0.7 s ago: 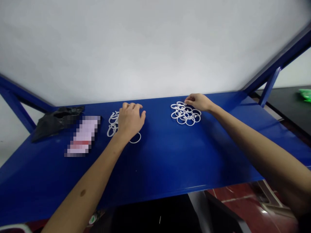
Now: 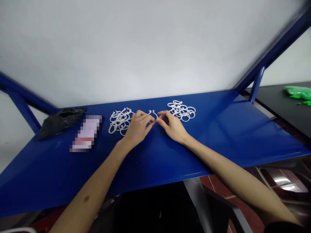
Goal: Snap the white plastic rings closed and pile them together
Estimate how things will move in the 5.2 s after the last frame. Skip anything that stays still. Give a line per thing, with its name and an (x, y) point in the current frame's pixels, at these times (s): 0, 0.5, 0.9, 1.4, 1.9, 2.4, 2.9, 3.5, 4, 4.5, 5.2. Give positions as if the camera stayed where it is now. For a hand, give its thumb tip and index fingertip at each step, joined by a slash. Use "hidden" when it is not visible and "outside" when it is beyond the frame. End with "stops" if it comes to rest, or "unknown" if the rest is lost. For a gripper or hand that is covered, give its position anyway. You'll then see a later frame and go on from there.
white plastic ring: (152, 116) (153, 126) (152, 131) (155, 128) (182, 102) (181, 102) (181, 102) (181, 102) (181, 102) (181, 102) hidden
white plastic ring: hidden hidden hidden hidden (130, 113) (134, 110) (157, 123) (156, 131) (157, 132) (153, 132) (187, 105)
left hand: (152, 121)/(153, 123) (153, 120)/(153, 118) (154, 125)/(158, 122) (155, 126)/(154, 113) (133, 116)/(132, 114) (135, 114)/(137, 114) (155, 125)/(157, 118) (155, 126)/(158, 126) (156, 127)/(159, 127) (156, 126)/(158, 117) (139, 121)/(137, 121)
right hand: (157, 120)/(157, 116) (158, 125)/(156, 123) (158, 131)/(157, 132) (163, 125)/(159, 126) (186, 103)/(187, 103) (190, 100)/(190, 99) (161, 121)/(160, 121) (160, 130)/(156, 131) (160, 131)/(157, 134) (160, 131)/(156, 130) (191, 105)/(190, 105)

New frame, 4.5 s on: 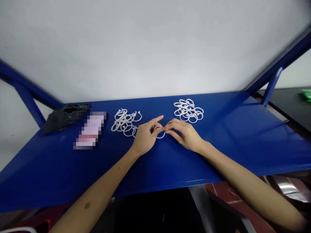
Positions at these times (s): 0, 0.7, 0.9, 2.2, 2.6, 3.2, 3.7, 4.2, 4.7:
white plastic ring: (160, 132) (195, 106) (194, 105) hidden hidden hidden hidden hidden hidden
white plastic ring: hidden hidden (142, 118) (164, 131) (164, 134) (164, 133) (193, 108) (199, 107) (199, 107)
left hand: (162, 126)/(164, 116) (145, 120)/(142, 120) (145, 119)/(144, 122) (164, 126)/(165, 125) (164, 129)/(164, 131) (163, 127)/(166, 120) (136, 113)/(136, 108) (126, 113)/(124, 114) (125, 111)/(125, 113)
right hand: (167, 132)/(163, 131) (199, 106)/(198, 106) (201, 103)/(200, 104) (167, 128)/(167, 130) (169, 134)/(167, 136) (167, 131)/(168, 127) (194, 104)/(194, 108) (203, 107)/(204, 110) (206, 102)/(207, 105)

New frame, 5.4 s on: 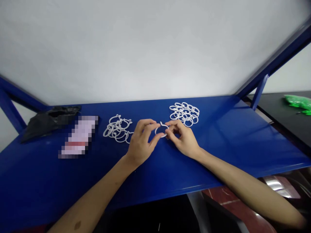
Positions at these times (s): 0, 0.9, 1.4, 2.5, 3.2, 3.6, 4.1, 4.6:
white plastic ring: (161, 131) (161, 137) (189, 117) (199, 115) (199, 115) (199, 115) hidden hidden
white plastic ring: hidden hidden hidden (125, 118) (161, 137) (162, 140) (178, 110) (167, 111)
left hand: (161, 132)/(161, 127) (161, 136)/(166, 122) (154, 129)/(150, 112) (121, 113)/(120, 109) (161, 134)/(161, 132) (160, 138)/(163, 142) (130, 119)/(128, 115) (122, 119)/(124, 116)
right hand: (166, 130)/(165, 126) (165, 137)/(163, 141) (182, 120)/(181, 123) (204, 113)/(203, 109) (163, 137)/(163, 138) (165, 141)/(162, 145) (179, 108)/(180, 110) (176, 108)/(178, 111)

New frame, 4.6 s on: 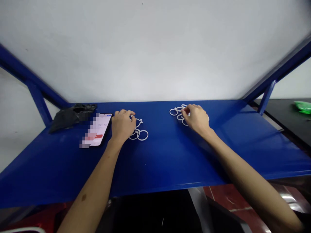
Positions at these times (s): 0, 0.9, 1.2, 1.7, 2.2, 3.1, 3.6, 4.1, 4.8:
white plastic ring: (174, 112) (173, 112) (173, 107) (180, 109) (178, 109) (178, 109) hidden hidden hidden
white plastic ring: hidden hidden hidden hidden (129, 117) (160, 131) (194, 111) (198, 110) hidden
left hand: (133, 118)/(135, 115) (137, 118)/(138, 118) (138, 117)/(137, 117) (140, 120)/(139, 119) (139, 122)/(140, 120) (160, 126)/(161, 128) (135, 116)/(136, 111) (134, 119)/(131, 117) (139, 116)/(140, 115)
right hand: (182, 110)/(184, 112) (171, 109)/(169, 110) (171, 105)/(172, 104) (184, 111)/(183, 110) (167, 124)/(167, 122) (164, 131)/(164, 134) (192, 108)/(188, 109) (196, 107)/(196, 106) (168, 128)/(164, 124)

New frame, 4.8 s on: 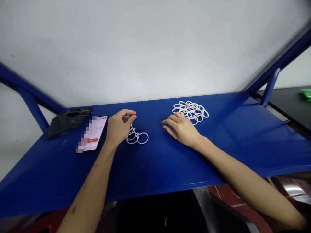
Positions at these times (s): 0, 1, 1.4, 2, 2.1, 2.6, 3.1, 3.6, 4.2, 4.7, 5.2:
white plastic ring: (130, 124) (161, 127) (161, 124) (166, 116) (167, 116) (160, 129) (174, 114) (200, 108) hidden hidden hidden
white plastic ring: hidden (162, 134) (158, 132) (157, 129) (155, 129) (154, 129) (153, 130) (154, 128) (159, 127) (159, 128) (160, 131)
left hand: (135, 116)/(135, 115) (160, 127)/(153, 118) (168, 135)/(159, 127) (159, 134)/(160, 135) (158, 133)/(157, 135) (156, 127)/(160, 129) (157, 127)/(157, 119) (155, 131)/(155, 133) (159, 127)/(158, 123) (158, 124)/(159, 122) (161, 129)/(164, 128)
right hand: (165, 127)/(161, 123) (162, 125)/(164, 126) (163, 125)/(167, 127) (167, 118)/(171, 121) (169, 116)/(173, 118) (162, 129)/(163, 131) (173, 118)/(173, 120) (195, 108)/(195, 107) (164, 127)/(162, 127) (162, 128)/(162, 130) (163, 132)/(162, 135)

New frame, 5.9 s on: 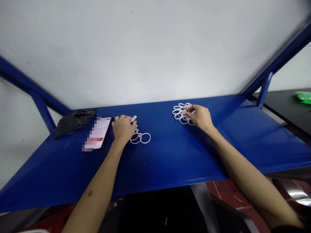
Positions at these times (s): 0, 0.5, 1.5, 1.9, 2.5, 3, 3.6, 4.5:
white plastic ring: (132, 120) (152, 119) (161, 131) (181, 110) (190, 106) hidden hidden hidden
white plastic ring: hidden hidden hidden hidden (134, 126) (150, 125) (158, 132) (184, 119)
left hand: (136, 120)/(134, 122) (153, 117)/(153, 119) (161, 129)/(163, 129) (149, 123)/(152, 117) (133, 122)/(135, 122) (148, 120)/(148, 117) (158, 128)/(157, 129) (145, 126)/(149, 125)
right hand: (185, 112)/(187, 111) (166, 124)/(166, 121) (165, 131)/(163, 132) (178, 110)/(175, 112) (189, 104)/(191, 104) (155, 129)/(154, 124) (162, 131)/(160, 134) (183, 118)/(182, 119)

